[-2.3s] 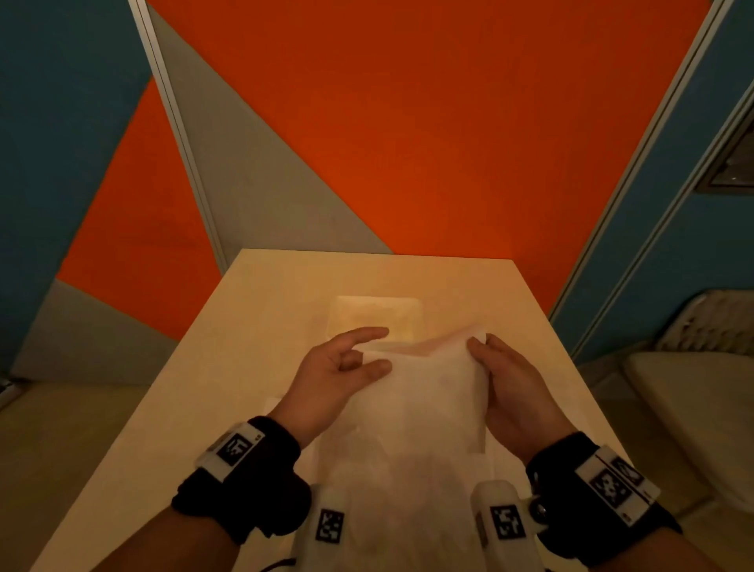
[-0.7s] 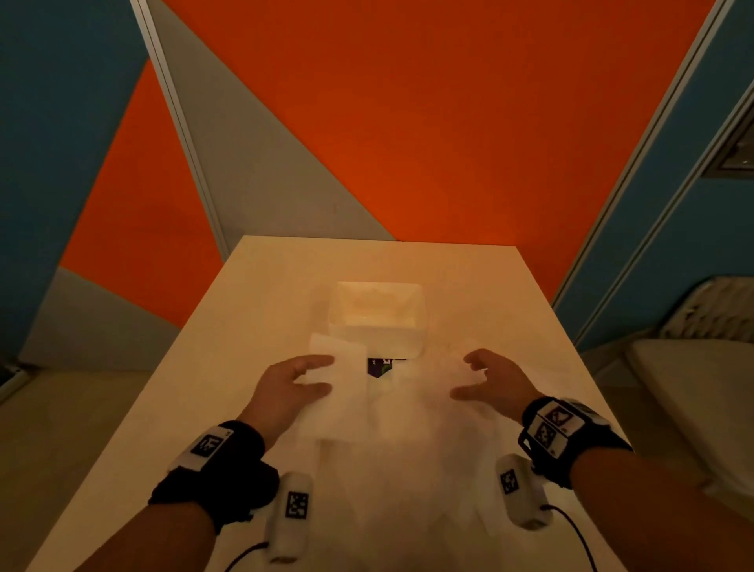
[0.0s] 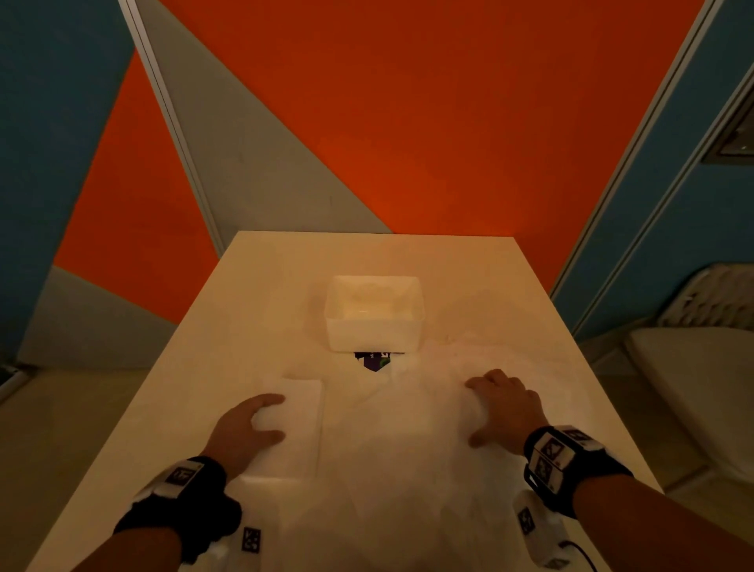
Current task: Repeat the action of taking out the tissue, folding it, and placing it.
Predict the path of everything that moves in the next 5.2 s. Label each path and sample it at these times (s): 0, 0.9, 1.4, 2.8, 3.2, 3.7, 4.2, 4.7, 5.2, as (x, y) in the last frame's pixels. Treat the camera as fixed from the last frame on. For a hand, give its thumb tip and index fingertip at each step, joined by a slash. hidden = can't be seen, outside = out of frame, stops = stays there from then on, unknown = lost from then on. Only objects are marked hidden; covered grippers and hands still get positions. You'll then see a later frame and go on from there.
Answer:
white tissue: (430, 425) (435, 414) (437, 370) (438, 367) (367, 357) (291, 423) (290, 422) (288, 421) (287, 413)
left hand: (282, 436)/(285, 402) (293, 453)/(316, 409) (372, 357)/(378, 397) (397, 373)/(413, 355) (356, 361)/(362, 331) (283, 438)/(287, 406) (279, 440)/(287, 404) (281, 442)/(292, 405) (289, 428)/(285, 399)
right hand: (463, 437)/(465, 378) (466, 402)/(470, 380) (458, 316)/(445, 311) (449, 336)/(452, 303) (451, 347)/(456, 330) (439, 460)/(447, 386) (414, 441)/(424, 392) (418, 433)/(435, 387) (419, 403)/(426, 386)

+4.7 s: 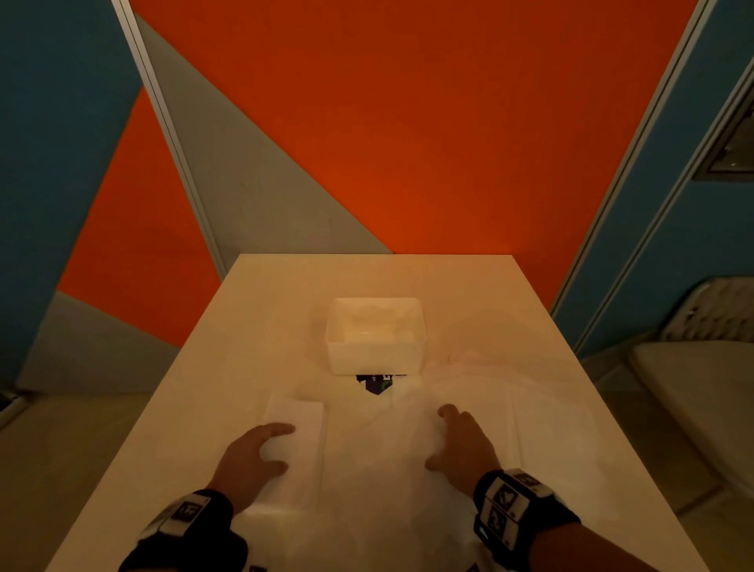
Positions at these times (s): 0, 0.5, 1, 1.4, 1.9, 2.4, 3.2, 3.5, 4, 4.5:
white tissue: (401, 460) (403, 451) (406, 360) (404, 360) (416, 373) (314, 407) (287, 456) stops
white tissue: hidden hidden hidden hidden hidden hidden (473, 446) (478, 443) (455, 388) (413, 373)
left hand: (283, 470)/(294, 432) (290, 456)/(286, 425) (346, 364)/(374, 403) (368, 356)/(379, 343) (393, 355)/(414, 359) (317, 429)/(320, 398) (281, 468)/(293, 436) (283, 471)/(290, 436) (376, 385)/(380, 376) (382, 360)/(391, 347)
right hand: (421, 459)/(438, 410) (422, 427)/(429, 410) (411, 352)/(393, 337) (449, 351)/(431, 346) (430, 360)/(406, 355) (469, 459)/(484, 395) (506, 445)/(494, 431) (513, 418)/(508, 427) (470, 339)/(453, 341) (447, 357)/(436, 335)

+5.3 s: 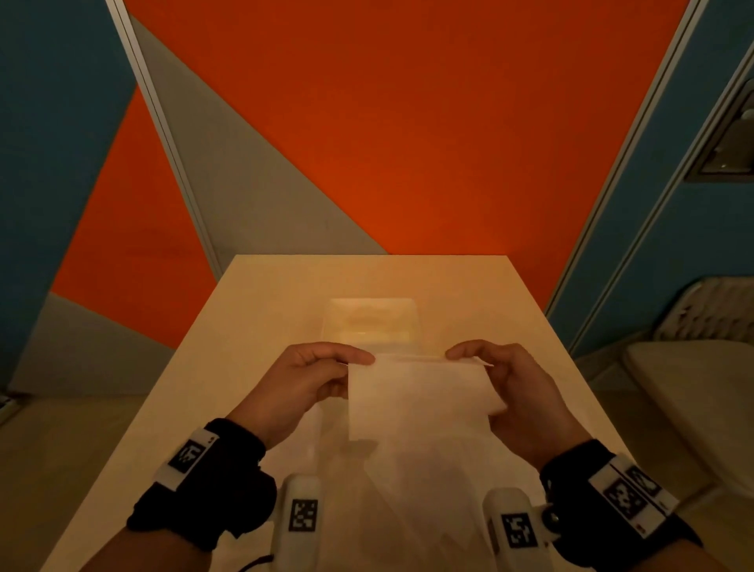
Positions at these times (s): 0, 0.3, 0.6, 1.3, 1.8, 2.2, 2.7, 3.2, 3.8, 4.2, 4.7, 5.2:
white tissue: (422, 399) (420, 406) (404, 429) (386, 427) (281, 458) (282, 456) (283, 445) stops
white tissue: hidden hidden hidden hidden hidden hidden (435, 440) (435, 440) (434, 435) (425, 399) (423, 400) (404, 410)
left hand: (343, 366)/(372, 364) (363, 373)/(378, 367) (391, 394)/(409, 385) (370, 392)/(385, 373) (267, 462)/(273, 423) (271, 459)/(272, 416) (319, 447)/(312, 398) (321, 455)/(310, 415) (329, 449)/(314, 407) (386, 402)/(375, 350) (379, 377)/(383, 369) (393, 370)/(396, 374)
right hand: (479, 354)/(452, 358) (447, 379)/(449, 343) (425, 388)/(421, 345) (433, 358)/(428, 355) (476, 439)/(481, 409) (472, 477)/(479, 408) (464, 485)/(448, 423) (452, 464)/(436, 419) (443, 414)/(443, 426) (441, 349)/(430, 363) (455, 347)/(451, 350) (418, 400)/(420, 397)

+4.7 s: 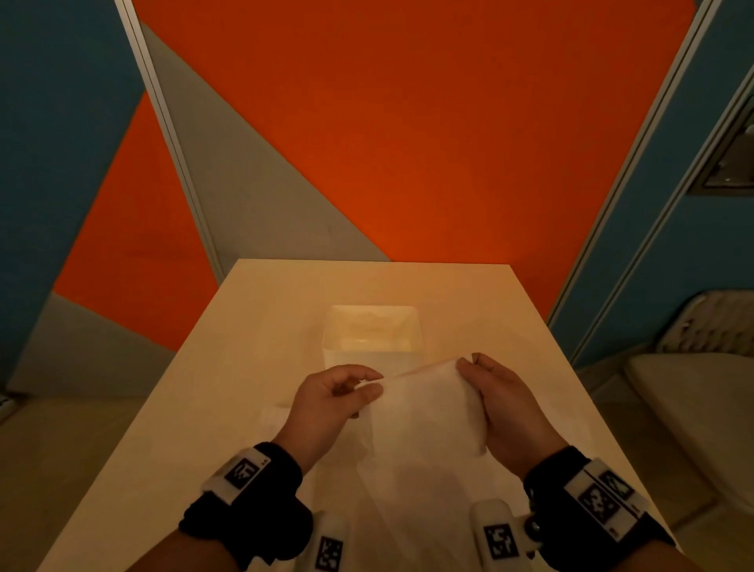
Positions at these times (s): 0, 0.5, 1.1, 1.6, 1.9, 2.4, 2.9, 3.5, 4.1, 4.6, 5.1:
white tissue: (424, 413) (406, 423) (401, 426) (299, 450) (286, 461) (283, 457) (283, 457) (283, 457) (283, 457) hidden hidden
white tissue: hidden hidden hidden (419, 472) (419, 472) (419, 472) (425, 460) (419, 341) (423, 357) (352, 376) (283, 462)
left hand: (380, 387)/(384, 380) (395, 381)/(398, 384) (401, 424)/(408, 378) (300, 445)/(295, 409) (289, 478)/(278, 424) (294, 463)/(286, 407) (321, 460)/(317, 419) (360, 361)/(385, 364) (381, 325)/(422, 342) (351, 383)/(356, 346) (279, 464)/(285, 427)
right hand: (457, 359)/(452, 361) (419, 411)/(421, 408) (426, 372)/(427, 372) (445, 470)/(469, 419) (447, 470)/(468, 419) (446, 472)/(468, 429) (444, 426)/(451, 402) (451, 329)/(427, 323) (433, 362)/(414, 350) (475, 379)/(472, 383) (464, 516)/(486, 426)

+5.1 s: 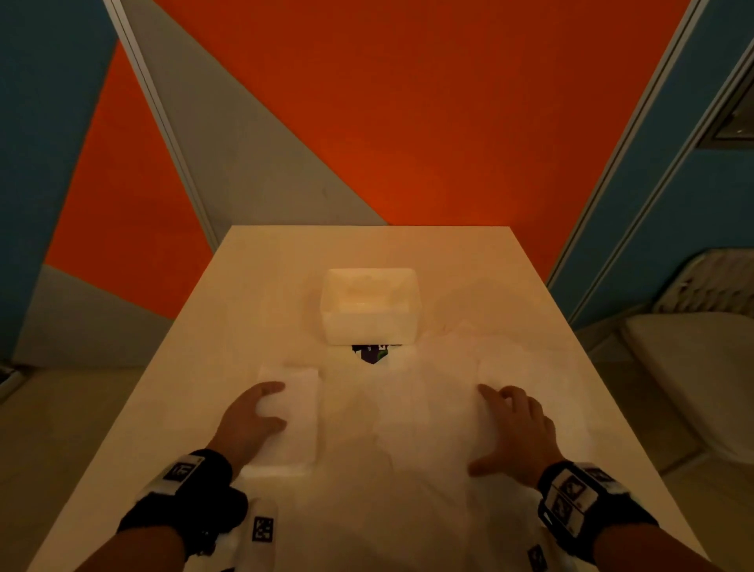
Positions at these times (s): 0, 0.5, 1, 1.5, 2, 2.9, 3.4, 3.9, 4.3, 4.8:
white tissue: (518, 407) (513, 405) (514, 401) (479, 392) (425, 346) (415, 343) (414, 346) (302, 398) (280, 422) (282, 417)
left hand: (282, 422)/(286, 387) (277, 427)/(282, 389) (307, 423)/(313, 385) (335, 412)/(341, 377) (387, 352)/(387, 303) (374, 308)/(376, 290) (403, 348)/(411, 307) (300, 396)/(304, 366) (274, 426)/(273, 399) (283, 424)/(282, 388)
right hand: (461, 465)/(484, 383) (498, 430)/(490, 396) (498, 419)/(486, 401) (479, 358)/(462, 358) (470, 294)/(441, 301) (440, 330)/(438, 324) (429, 301)/(428, 299) (460, 419)/(466, 364) stops

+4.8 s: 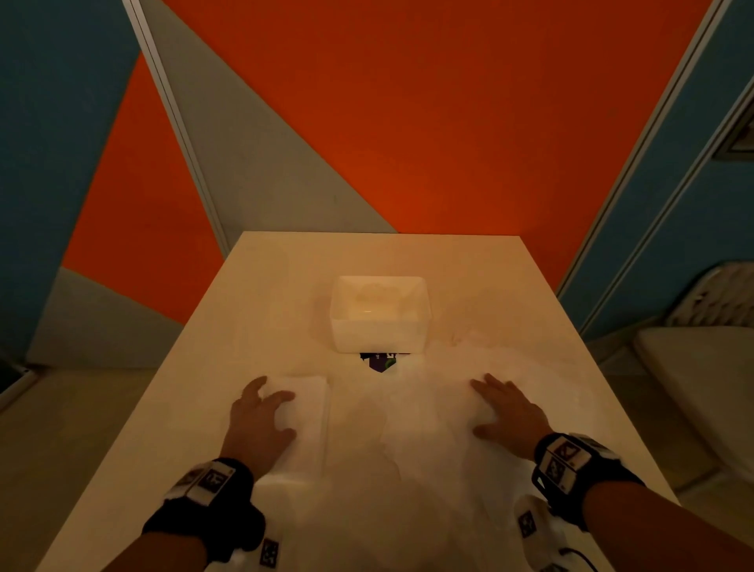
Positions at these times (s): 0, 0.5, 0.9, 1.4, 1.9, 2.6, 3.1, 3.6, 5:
white tissue: (471, 419) (471, 419) (465, 377) (427, 365) (417, 356) (410, 358) (305, 404) (291, 428) (295, 424)
white tissue: hidden hidden hidden hidden hidden hidden (440, 423) (440, 423) (444, 383)
left hand: (291, 431)/(291, 394) (303, 425)/(317, 385) (369, 392)/(369, 363) (396, 334)/(401, 325) (394, 316)/(400, 315) (407, 360)/(414, 324) (306, 405)/(310, 378) (291, 437)/(292, 404) (378, 385)/(370, 383)
right hand: (470, 425)/(473, 373) (481, 399)/(472, 376) (471, 323)/(457, 337) (468, 308)/(450, 317) (430, 358)/(430, 351) (434, 308)/(432, 313) (470, 436)/(473, 376) (476, 442)/(473, 376) (450, 335)/(464, 352)

